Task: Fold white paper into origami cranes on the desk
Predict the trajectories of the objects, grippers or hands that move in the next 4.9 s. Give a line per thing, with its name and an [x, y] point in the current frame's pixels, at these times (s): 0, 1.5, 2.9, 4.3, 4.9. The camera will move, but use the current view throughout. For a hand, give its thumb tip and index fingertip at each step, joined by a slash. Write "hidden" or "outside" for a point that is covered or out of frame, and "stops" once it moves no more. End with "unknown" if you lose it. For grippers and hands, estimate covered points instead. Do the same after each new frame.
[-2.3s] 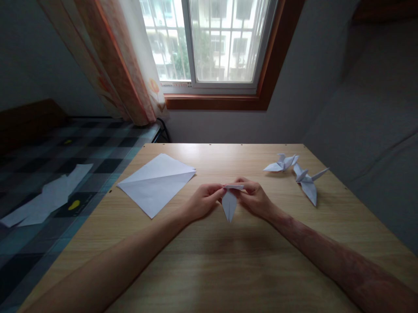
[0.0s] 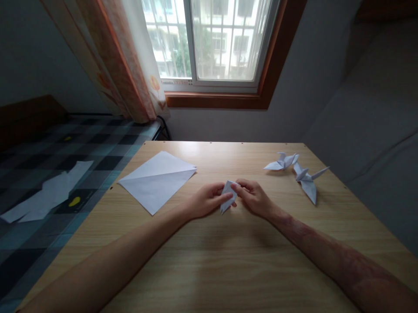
partly folded white paper crane: [228, 196] [230, 185] [230, 176] [230, 181] [232, 182]
left hand: [234, 194]/[235, 198] [232, 191]/[230, 192] [229, 182]/[227, 186] [231, 191]/[227, 190] [231, 192]/[230, 192]
right hand: [232, 185]/[236, 198] [235, 179]/[239, 183] [232, 186]/[235, 191] [229, 189]/[226, 191] [230, 189]/[225, 191]

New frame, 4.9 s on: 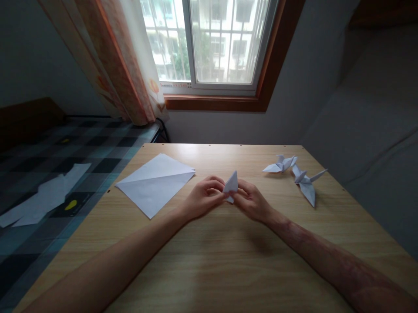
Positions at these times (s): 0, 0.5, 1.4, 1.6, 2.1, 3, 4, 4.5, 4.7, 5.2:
partly folded white paper crane: [231, 185] [231, 184] [230, 186] [230, 189] [228, 196] [227, 201] [226, 202] [225, 205] [226, 204] [229, 203]
left hand: [230, 195]/[229, 195] [231, 196]/[228, 194] [228, 191]/[231, 194] [227, 190]/[227, 198] [229, 192]/[229, 187] [229, 190]/[229, 190] [229, 189]/[229, 191] [229, 191]/[232, 195] [230, 191]/[232, 194] [233, 196]/[232, 198]
right hand: [229, 192]/[224, 194] [229, 192]/[229, 195] [228, 193]/[232, 195] [230, 188]/[231, 191] [227, 194]/[233, 197] [228, 193]/[231, 197] [228, 190]/[230, 195] [228, 191]/[233, 195] stops

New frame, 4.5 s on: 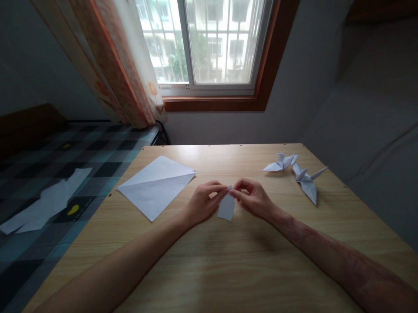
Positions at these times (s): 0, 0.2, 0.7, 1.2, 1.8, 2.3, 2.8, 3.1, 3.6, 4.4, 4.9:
partly folded white paper crane: [227, 205] [227, 205] [230, 203] [232, 190] [231, 185] [227, 187] [226, 187] [230, 189] [231, 189] [231, 186] [229, 183]
left hand: [230, 191]/[233, 195] [231, 191]/[233, 194] [235, 197]/[233, 198] [233, 200]/[231, 200] [231, 191]/[226, 195] [231, 193]/[231, 200] [231, 191]/[231, 197] [230, 193]/[232, 198] [232, 196]/[233, 200] [229, 186]/[228, 192] [223, 182]/[220, 188]
right hand: [229, 192]/[234, 195] [230, 191]/[234, 193] [234, 186]/[236, 194] [240, 178]/[240, 184] [233, 188]/[234, 192] [226, 201]/[230, 200] [231, 189]/[233, 195] [234, 184]/[235, 192] [238, 187]/[235, 193] [234, 186]/[237, 190] [237, 184]/[241, 189]

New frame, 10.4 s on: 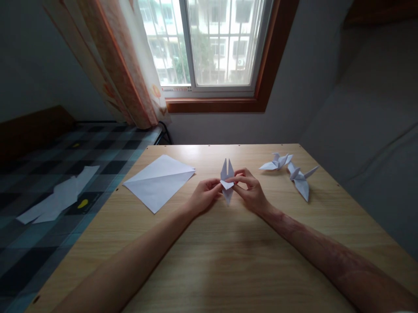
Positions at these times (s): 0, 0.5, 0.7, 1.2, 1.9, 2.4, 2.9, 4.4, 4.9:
left hand: [228, 185]/[231, 186] [225, 181]/[231, 187] [229, 185]/[230, 187] [227, 183]/[225, 182] [232, 188]/[233, 190] [229, 184]/[230, 194] [229, 184]/[225, 195] [232, 192]/[230, 183] [233, 189]/[233, 185]
right hand: [230, 184]/[226, 183] [232, 184]/[227, 188] [231, 186]/[226, 191] [226, 185]/[231, 184] [228, 183]/[231, 186] [231, 182]/[235, 183] [242, 174]/[241, 172] [237, 177]/[236, 179] [232, 180]/[231, 180]

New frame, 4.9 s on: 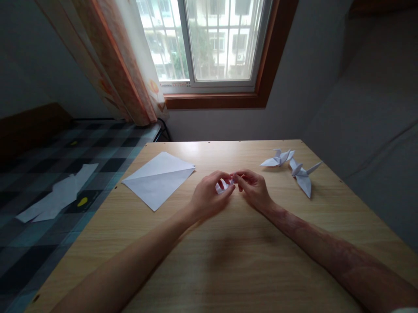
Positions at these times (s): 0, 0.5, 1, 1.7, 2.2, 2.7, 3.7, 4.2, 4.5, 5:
right hand: [233, 177]/[232, 177] [231, 181]/[228, 178] [234, 181]/[233, 181] [234, 183]/[235, 184] [234, 184]/[234, 184] [233, 182]/[234, 183] [232, 186]/[233, 184] [233, 184]/[232, 185] [233, 183]/[233, 184] [234, 181]/[235, 182]

